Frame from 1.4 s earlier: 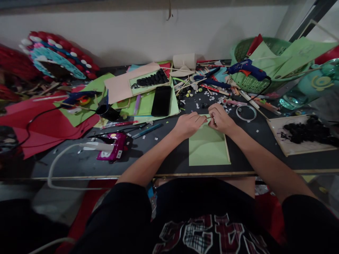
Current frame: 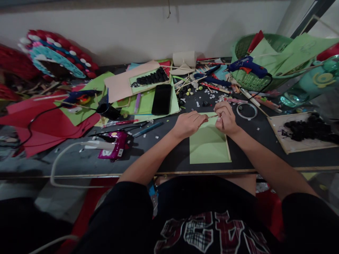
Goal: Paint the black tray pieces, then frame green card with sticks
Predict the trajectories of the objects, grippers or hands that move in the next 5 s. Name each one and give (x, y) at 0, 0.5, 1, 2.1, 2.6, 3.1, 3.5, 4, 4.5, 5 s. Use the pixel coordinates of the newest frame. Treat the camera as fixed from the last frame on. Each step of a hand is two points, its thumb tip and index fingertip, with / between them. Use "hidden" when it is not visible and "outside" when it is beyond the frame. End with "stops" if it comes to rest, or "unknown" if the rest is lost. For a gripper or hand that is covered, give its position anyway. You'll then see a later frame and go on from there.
short wooden stick: (210, 117) (209, 113) (203, 105) (203, 111) (204, 111) (204, 112) (204, 112) (203, 112) (201, 109) (203, 107)
left hand: (207, 120)/(205, 118) (203, 117)/(202, 116) (196, 110)/(195, 109) (200, 112)/(198, 113) (200, 113)/(199, 109) (199, 111)/(201, 110) (199, 111)/(201, 111) (198, 110)/(197, 114) (184, 96)/(182, 103) (170, 98)/(155, 91)
right hand: (216, 118)/(217, 120) (222, 113)/(219, 115) (235, 92)/(232, 94) (208, 112)/(206, 110) (207, 114)/(205, 112) (207, 115)/(204, 113) (206, 116)/(204, 113) (205, 114)/(203, 114) (208, 112)/(206, 111) (210, 111)/(208, 110)

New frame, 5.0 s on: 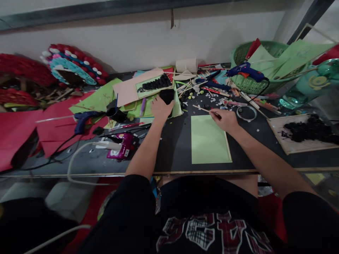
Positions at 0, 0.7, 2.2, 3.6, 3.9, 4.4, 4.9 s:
black smartphone: (167, 97) (168, 102) (175, 99) stops
left hand: (172, 102)/(159, 96) (159, 101)/(164, 99) (182, 107)/(169, 96) (192, 111)/(195, 113) (194, 111)/(195, 111) (197, 115)/(197, 117) (195, 113)/(196, 113)

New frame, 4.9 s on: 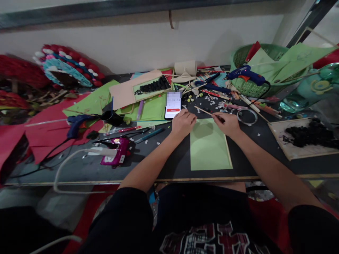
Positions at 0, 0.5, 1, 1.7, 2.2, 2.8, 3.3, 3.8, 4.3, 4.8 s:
left hand: (195, 116)/(196, 116) (192, 115)/(194, 110) (193, 113)/(192, 106) (191, 112)/(192, 113) (193, 114)/(194, 114) (193, 113)/(194, 115) (191, 114)/(192, 118) (195, 113)/(193, 118) (196, 115)/(195, 120) (194, 113)/(192, 116)
right hand: (212, 116)/(211, 116) (212, 116)/(211, 116) (211, 118)/(209, 117) (211, 119)/(209, 117) (213, 117)/(211, 116) (214, 116)/(212, 115) (216, 114)/(213, 114) (219, 114)/(213, 114) (220, 113)/(215, 116) (216, 115)/(215, 114)

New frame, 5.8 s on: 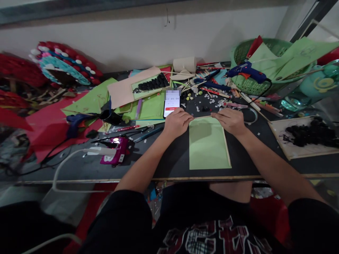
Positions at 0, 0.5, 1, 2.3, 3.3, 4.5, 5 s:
short wooden stick: (202, 116) (203, 112) (203, 116) (207, 110) (208, 117) (206, 111) (206, 112)
left hand: (193, 118)/(194, 120) (191, 114)/(187, 123) (197, 119)/(199, 112) (197, 120)/(195, 122) (198, 122)/(198, 122) (195, 116)/(195, 114) (194, 116)/(194, 115)
right hand: (213, 117)/(210, 117) (215, 114)/(213, 112) (213, 114)/(210, 113) (230, 99)/(226, 93) (228, 102)/(225, 99) (217, 109)/(217, 110) (217, 110)/(216, 109)

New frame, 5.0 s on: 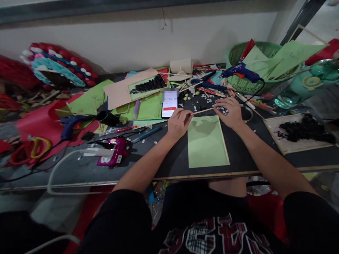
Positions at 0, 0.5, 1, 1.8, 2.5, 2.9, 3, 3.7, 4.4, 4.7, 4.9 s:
blue glue gun with orange trigger: (241, 71) (241, 71) (241, 71) (240, 66) (232, 88) stops
left hand: (192, 115)/(192, 114) (192, 115)/(191, 115) (193, 118)/(192, 118) (193, 121)/(194, 120) (192, 115)/(193, 117) (195, 115)/(195, 116) (194, 115)/(195, 117) (194, 115)/(195, 117) (194, 116)/(194, 118) (189, 112)/(192, 111) (186, 112)/(192, 107)
right hand: (214, 108)/(213, 108) (214, 109)/(214, 109) (216, 110)/(217, 116) (236, 76)/(246, 72) (232, 98)/(234, 90) (232, 100)/(235, 92) (233, 101)/(234, 92) (234, 102)/(235, 92) (234, 103)/(235, 93) (234, 101)/(236, 91) (235, 99)/(235, 91)

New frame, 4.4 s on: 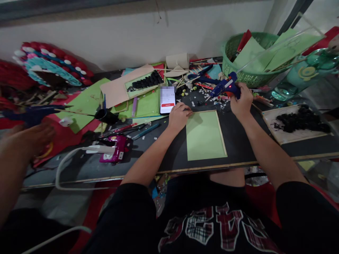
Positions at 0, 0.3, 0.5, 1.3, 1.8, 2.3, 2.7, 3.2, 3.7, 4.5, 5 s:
short wooden stick: (203, 111) (201, 109) (201, 108) (201, 99) (197, 94) stops
long wooden stick: hidden hidden hidden hidden hidden (189, 71) (206, 100) (204, 108) (203, 109) (208, 111) (208, 112)
blue glue gun with orange trigger: (228, 85) (228, 84) (229, 84) (243, 77) (244, 77) (243, 78) (248, 74) (246, 75) (244, 78) (237, 81) (235, 83)
left hand: (192, 111)/(193, 113) (187, 108)/(190, 106) (184, 107)/(189, 103) (189, 100)/(188, 104) (182, 75)/(182, 74) (182, 78)/(183, 77) (193, 103)/(195, 103) (190, 111)/(194, 110) (187, 111)/(191, 112) (193, 111)/(198, 111) (196, 113)/(197, 108)
right hand: (231, 96)/(232, 86) (232, 95)/(233, 85) (232, 93)/(232, 84) (241, 87)/(246, 79) (242, 88)/(248, 80) (241, 90)/(246, 81) (246, 86)/(251, 79) (244, 87)/(249, 80) (241, 89)/(246, 81) (238, 93)/(241, 85) (239, 92)/(242, 84)

